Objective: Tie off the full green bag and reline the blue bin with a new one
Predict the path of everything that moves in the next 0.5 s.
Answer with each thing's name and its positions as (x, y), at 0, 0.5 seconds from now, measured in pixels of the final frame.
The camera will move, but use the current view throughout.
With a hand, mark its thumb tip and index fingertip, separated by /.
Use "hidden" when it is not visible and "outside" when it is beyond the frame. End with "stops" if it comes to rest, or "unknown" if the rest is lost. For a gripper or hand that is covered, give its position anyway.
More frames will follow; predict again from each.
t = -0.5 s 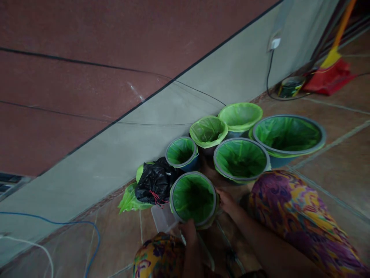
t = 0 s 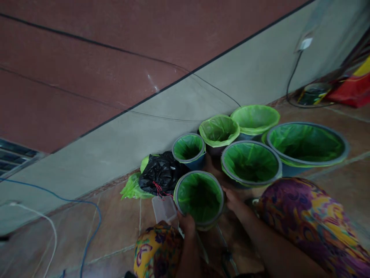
left hand: (186, 213)/(182, 208) (183, 204)/(176, 197)
right hand: (220, 186)/(218, 187) (217, 186)/(217, 174)

